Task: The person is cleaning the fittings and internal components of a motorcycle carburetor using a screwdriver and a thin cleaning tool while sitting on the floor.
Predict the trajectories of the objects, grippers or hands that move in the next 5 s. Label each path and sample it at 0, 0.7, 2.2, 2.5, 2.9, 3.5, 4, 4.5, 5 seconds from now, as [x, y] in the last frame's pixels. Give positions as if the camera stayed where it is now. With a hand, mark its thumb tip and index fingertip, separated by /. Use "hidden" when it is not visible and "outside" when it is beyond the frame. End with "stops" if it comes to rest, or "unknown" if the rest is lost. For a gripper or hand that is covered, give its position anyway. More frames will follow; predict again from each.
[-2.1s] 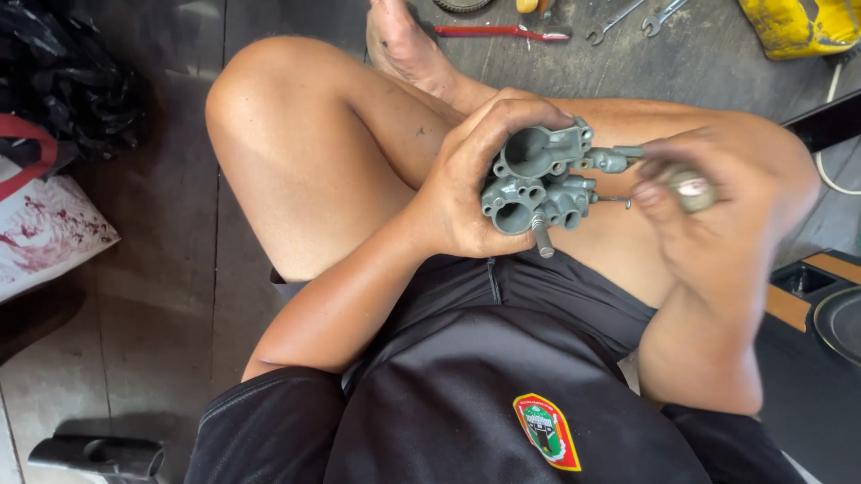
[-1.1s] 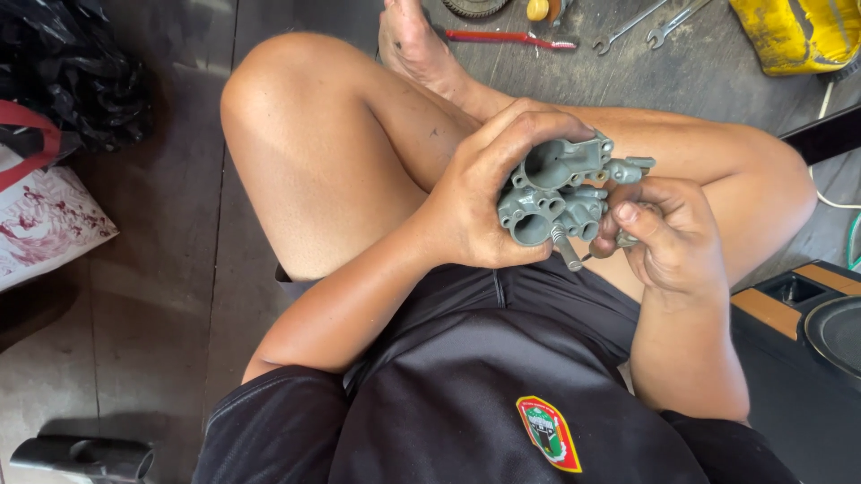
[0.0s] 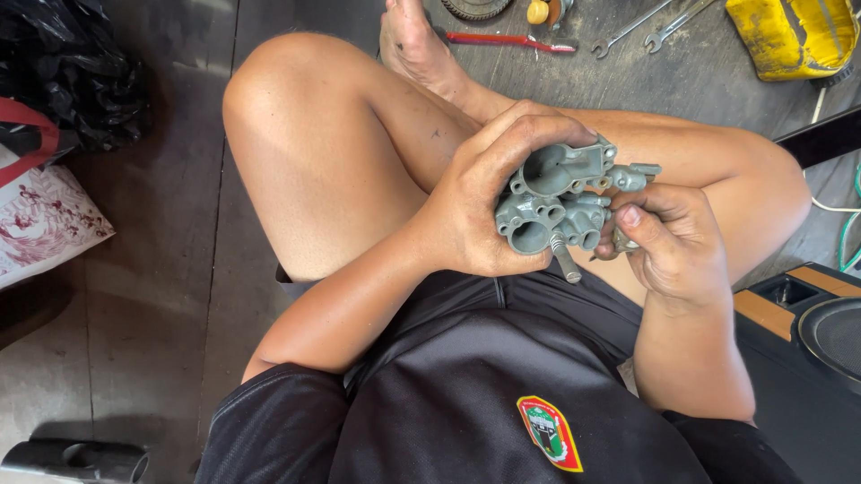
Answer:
gray metal carburetor: [560, 199] [557, 204] [551, 193] [553, 192] [553, 191] [557, 180] [556, 178] [553, 170] [558, 181]
screwdriver with amber handle: [623, 241] [642, 259] [642, 222] [635, 223] [656, 222] [651, 210] [642, 205] [656, 198] [690, 239]
left hand: [566, 241]/[584, 138] [558, 253]/[583, 143] [552, 241]/[575, 139] [550, 241]/[576, 138] [550, 236]/[576, 137] [553, 230]/[575, 124] [554, 227]/[571, 120] [559, 219]/[573, 111] [555, 231]/[578, 124]
right hand: [629, 214]/[611, 214] [662, 223]/[649, 240] [609, 205]/[607, 213] [597, 209]/[600, 217] [645, 197]/[636, 211] [610, 192]/[620, 189] [608, 190]/[609, 197] [628, 180]/[636, 171] [779, 221]/[768, 213]

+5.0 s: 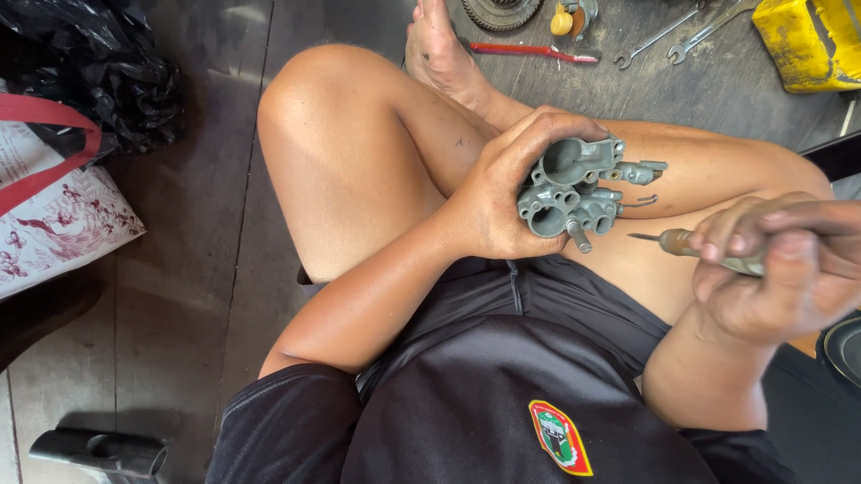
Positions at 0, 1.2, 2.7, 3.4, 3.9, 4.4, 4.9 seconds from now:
gray metal carburetor: [576, 188] [581, 198] [604, 206] [598, 195] [598, 195] [600, 199] [589, 173]
screwdriver with amber handle: [706, 247] [714, 254] [713, 224] [699, 222] [721, 232] [720, 313] [606, 264]
left hand: [572, 236]/[595, 134] [580, 242]/[603, 149] [597, 255]/[623, 150] [594, 238]/[618, 139] [593, 236]/[619, 140] [584, 245]/[623, 149] [600, 257]/[623, 160]
right hand: [796, 231]/[784, 223] [762, 248]/[764, 234] [690, 206]/[697, 205] [676, 201]/[680, 203] [684, 228]/[717, 204] [692, 347]/[735, 321] [588, 302]/[610, 279]

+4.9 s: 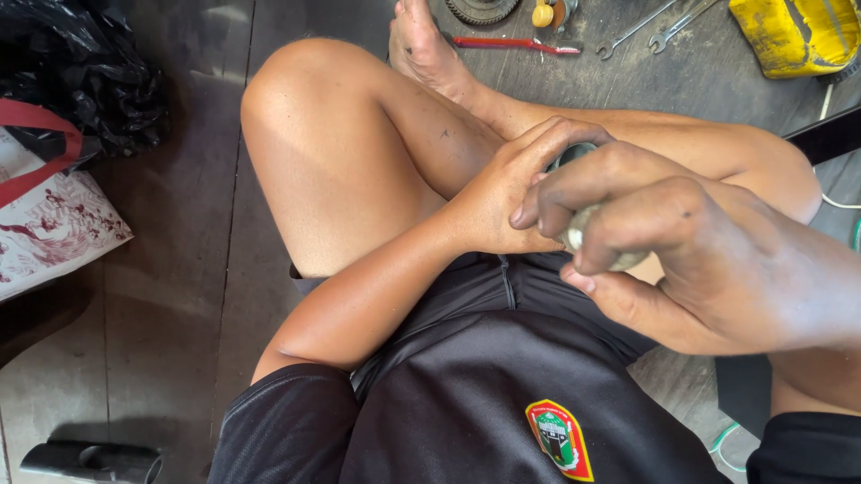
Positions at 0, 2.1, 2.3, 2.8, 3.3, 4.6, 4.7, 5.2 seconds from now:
gray metal carburetor: [572, 157] [551, 166] [545, 159] [545, 148] [543, 146] [554, 163] [557, 165] [560, 168]
screwdriver with amber handle: [592, 237] [752, 367] [788, 278] [737, 236] [742, 242] [654, 302] [660, 301] [660, 307]
left hand: [587, 240]/[604, 143] [573, 206]/[548, 107] [574, 200]/[544, 104] [558, 178]/[532, 96] [550, 163]/[534, 96] [570, 188]/[583, 151] [580, 187]/[586, 151] [566, 174]/[590, 160]
right hand: [577, 277]/[597, 249] [776, 383]/[723, 344] outside/[826, 288] [832, 291]/[829, 239] [752, 277]/[804, 250] [673, 297]/[642, 282] [666, 319]/[665, 277] [662, 334]/[653, 279]

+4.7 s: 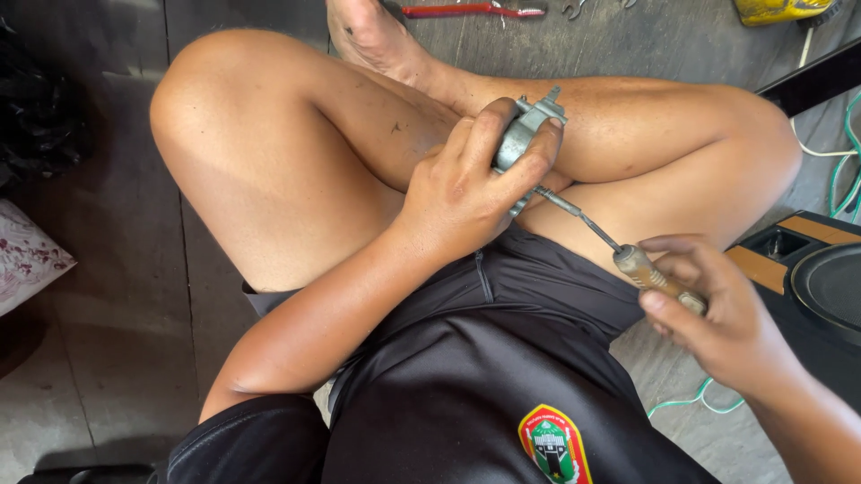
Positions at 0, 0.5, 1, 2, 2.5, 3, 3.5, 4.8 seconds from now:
gray metal carburetor: [526, 141] [530, 146] [539, 153] [545, 155] [546, 157] [548, 167] [527, 170] [519, 157]
screwdriver with amber handle: [644, 273] [642, 279] [640, 293] [637, 287] [635, 294] [637, 310] [698, 128] [495, 9]
left hand: [554, 164]/[558, 123] [537, 150]/[563, 136] [533, 155]/[569, 147] [545, 159]/[573, 153] [541, 154]/[575, 152] [540, 166]/[576, 166] [540, 221]/[543, 103] [532, 211]/[538, 88]
right hand: [651, 292]/[648, 247] [649, 312]/[637, 255] [645, 321]/[634, 287] [633, 315]/[626, 268] [634, 322]/[619, 295] [631, 299]/[594, 307] [672, 149]/[683, 109] [623, 158]/[628, 191]

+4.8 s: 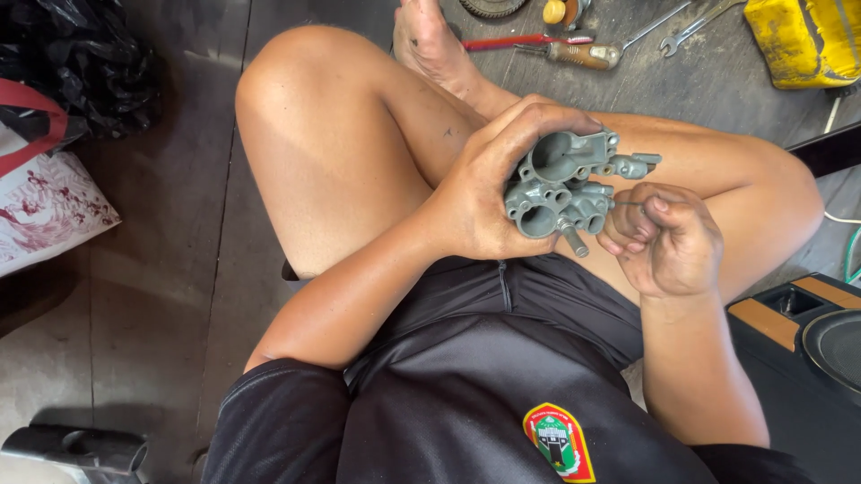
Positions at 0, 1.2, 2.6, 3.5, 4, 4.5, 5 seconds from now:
gray metal carburetor: [564, 184] [556, 184] [569, 135] [561, 188] [564, 196] [564, 203] [558, 201]
left hand: [568, 235]/[590, 128] [554, 227]/[578, 131] [576, 155]/[591, 111] [567, 240]/[584, 137] [569, 250]/[590, 145] [560, 253]/[590, 151] [555, 249]/[586, 149]
right hand: [655, 202]/[656, 233] [615, 206]/[618, 206] [591, 200]/[597, 194] [636, 210]/[617, 227] [634, 220]/[617, 226] [664, 231]/[655, 254] [631, 225]/[616, 237]

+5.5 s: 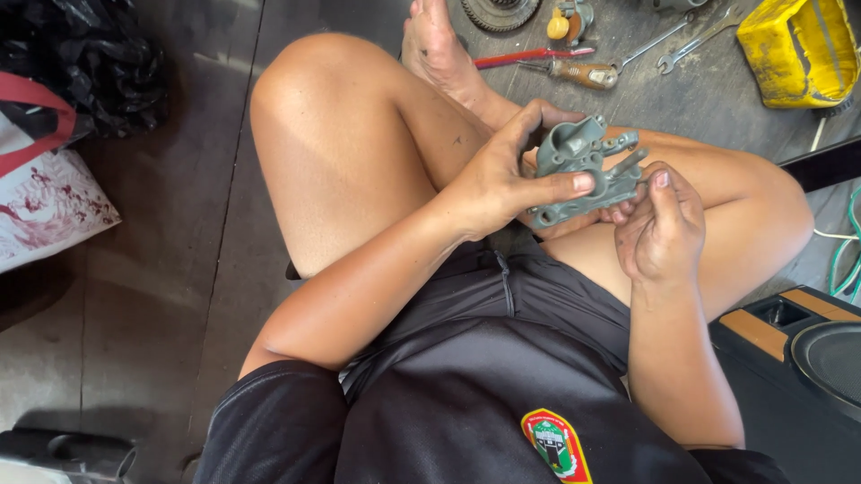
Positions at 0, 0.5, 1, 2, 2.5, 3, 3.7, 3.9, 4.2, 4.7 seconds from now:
gray metal carburetor: [579, 172] [560, 146] [553, 162] [513, 151] [511, 148] [516, 150] [513, 156] [526, 156] [537, 176] [532, 190]
left hand: [583, 188]/[581, 126] [571, 171]/[538, 100] [580, 223]/[544, 97] [528, 189]/[510, 129] [538, 193]/[515, 128] [547, 189]/[509, 105] [549, 196]/[515, 105] [552, 202]/[517, 109] [562, 220]/[537, 141] [548, 221]/[551, 149]
right hand: [661, 173]/[643, 191] [618, 174]/[601, 156] [549, 206]/[577, 152] [552, 181]/[542, 191] [542, 180]/[530, 189] [535, 181]/[530, 194] [518, 195]/[520, 190] [566, 181]/[569, 158] [570, 179]/[551, 153] [566, 186]/[558, 164]

